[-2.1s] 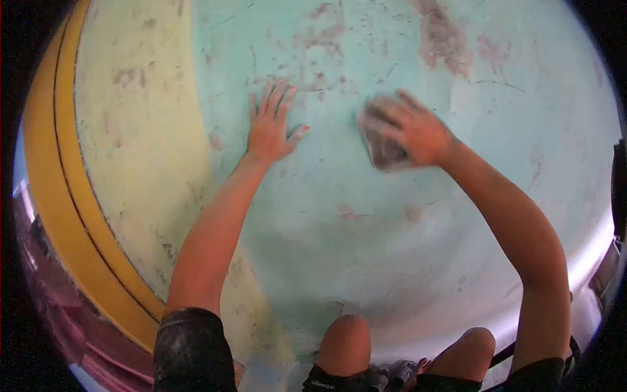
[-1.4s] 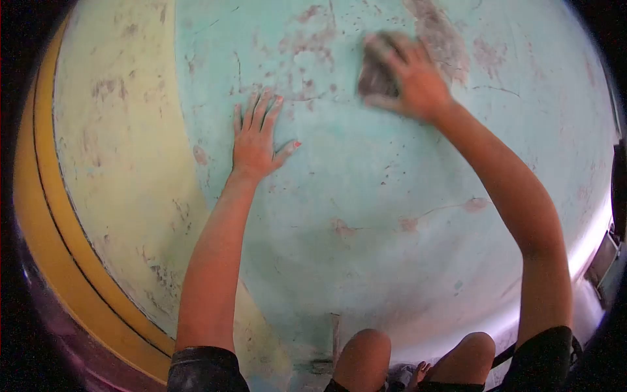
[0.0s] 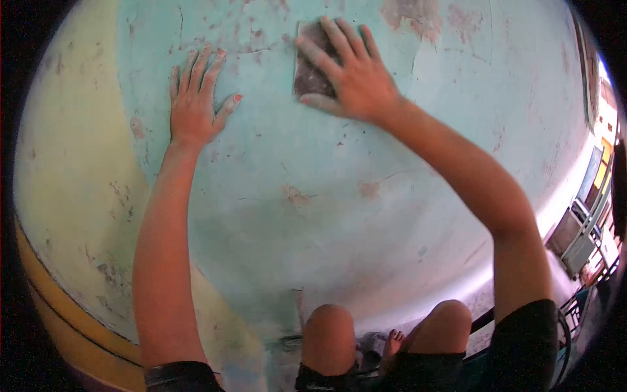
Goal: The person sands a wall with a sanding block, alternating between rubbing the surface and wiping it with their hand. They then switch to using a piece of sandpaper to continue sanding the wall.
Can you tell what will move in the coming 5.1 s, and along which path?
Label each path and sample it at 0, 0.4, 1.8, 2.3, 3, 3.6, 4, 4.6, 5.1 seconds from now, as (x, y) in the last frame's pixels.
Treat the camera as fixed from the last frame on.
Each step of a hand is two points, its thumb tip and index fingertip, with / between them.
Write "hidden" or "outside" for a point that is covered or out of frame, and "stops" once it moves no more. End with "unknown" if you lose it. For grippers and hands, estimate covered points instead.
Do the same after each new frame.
dark folded sandpaper pad: (317, 63) (297, 110) (490, 145) (489, 142) (473, 146) (463, 150) (460, 151) stops
right hand: (307, 102)/(289, 52) (298, 133)/(270, 91) (522, 160)/(494, 128) (525, 158)/(491, 126) (513, 162)/(476, 125) (504, 161)/(462, 127) (501, 163)/(452, 126) stops

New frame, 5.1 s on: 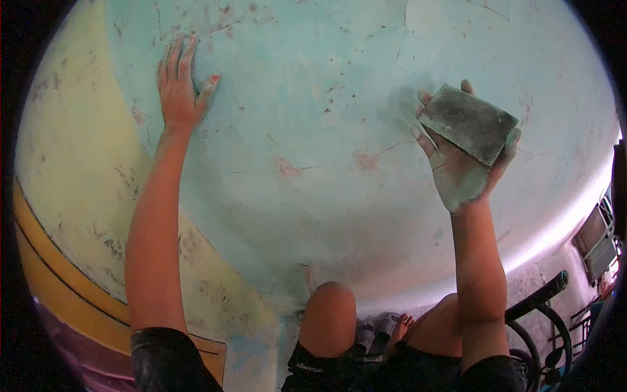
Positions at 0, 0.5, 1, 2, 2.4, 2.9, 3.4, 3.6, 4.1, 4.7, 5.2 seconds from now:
dark folded sandpaper pad: (468, 123) (441, 125) (383, 128) (307, 107) (284, 124) (277, 53) (303, 51) (314, 122) (322, 73) (371, 114) (482, 57)
left hand: (215, 71)/(193, 38) (216, 74)/(190, 39) (221, 84)/(190, 52) (231, 111)/(201, 84) (229, 112)/(202, 85) (228, 115)/(200, 89) (227, 119)/(204, 94) (223, 117)/(203, 93) (225, 125)/(203, 100) (226, 129)/(205, 104) unknown
right hand: (525, 136)/(457, 85) (413, 151)/(468, 94) (365, 150)/(386, 95) (320, 118)/(285, 78) (309, 125)/(257, 102) (298, 83)/(249, 42) (308, 90)/(274, 41) (331, 135)/(288, 108) (318, 114)/(296, 63) (376, 130)/(361, 81) (442, 67)/(481, 33)

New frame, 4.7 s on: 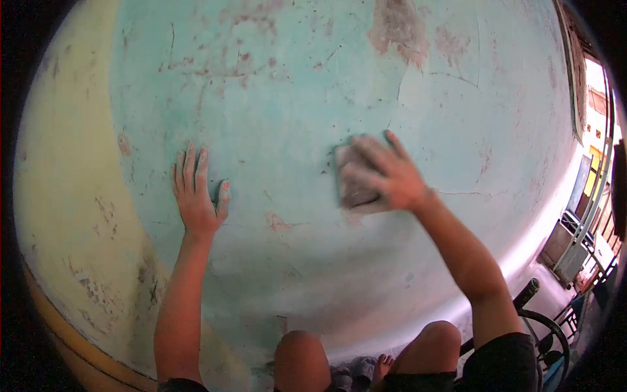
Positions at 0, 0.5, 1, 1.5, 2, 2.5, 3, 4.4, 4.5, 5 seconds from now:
dark folded sandpaper pad: (360, 176) (453, 123) (423, 148) (332, 159) (278, 63) (219, 130) (255, 181) (349, 166) (366, 115) (348, 177)
right hand: (361, 190)/(356, 147) (418, 133)/(455, 103) (421, 154)/(441, 115) (339, 180)/(314, 137) (272, 105)/(260, 46) (228, 146)/(199, 107) (273, 195)/(222, 177) (357, 176)/(330, 142) (359, 157)/(345, 108) (356, 194)/(337, 154)

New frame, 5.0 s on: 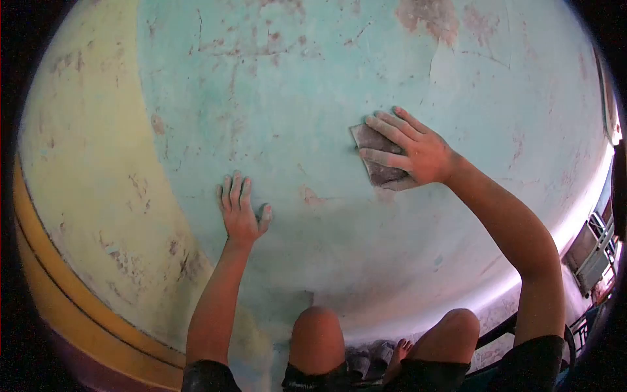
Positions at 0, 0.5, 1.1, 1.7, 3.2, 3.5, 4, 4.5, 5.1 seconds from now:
dark folded sandpaper pad: (381, 153) (428, 143) (436, 145) (471, 142) (309, 74) (321, 13) (330, 13) (348, 27) hidden
left hand: (267, 203)/(247, 179) (294, 158)/(287, 128) (349, 111)/(338, 82) (380, 203)/(358, 175) (366, 223)/(315, 196) (368, 222)/(317, 196) (366, 220)/(313, 193) (365, 215)/(314, 193) (364, 213)/(316, 192)
right hand: (388, 171)/(370, 130) (400, 158)/(440, 121) (413, 162)/(448, 125) (443, 150)/(486, 125) (317, 96)/(288, 43) (317, 37)/outside (324, 38)/outside (319, 39)/outside (320, 42)/outside

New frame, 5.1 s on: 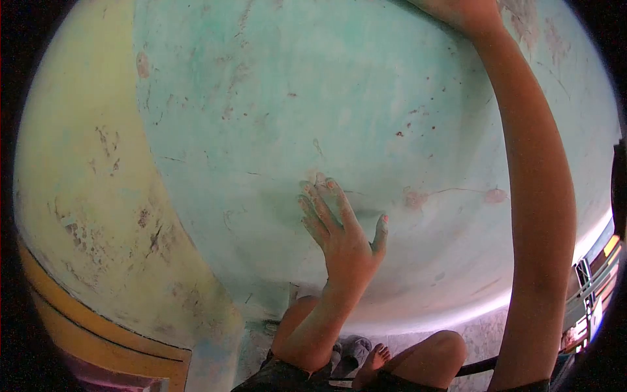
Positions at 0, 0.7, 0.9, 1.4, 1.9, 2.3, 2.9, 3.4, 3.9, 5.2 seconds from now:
dark folded sandpaper pad: hidden hidden hidden outside hidden hidden hidden hidden (387, 15) outside
right hand: outside outside outside outside outside outside outside outside (382, 35)/outside outside

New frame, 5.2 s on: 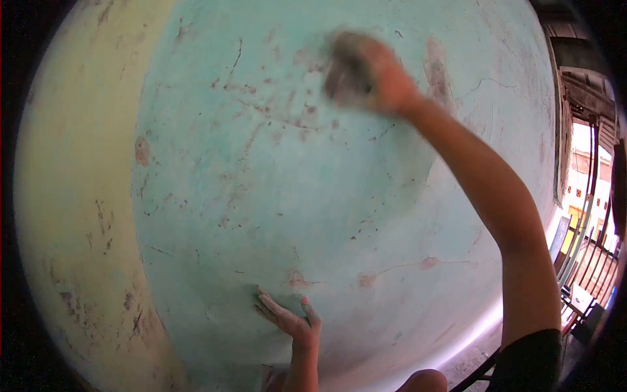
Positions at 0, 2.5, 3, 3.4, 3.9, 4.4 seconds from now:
dark folded sandpaper pad: (348, 74) hidden hidden hidden (397, 193) (390, 243)

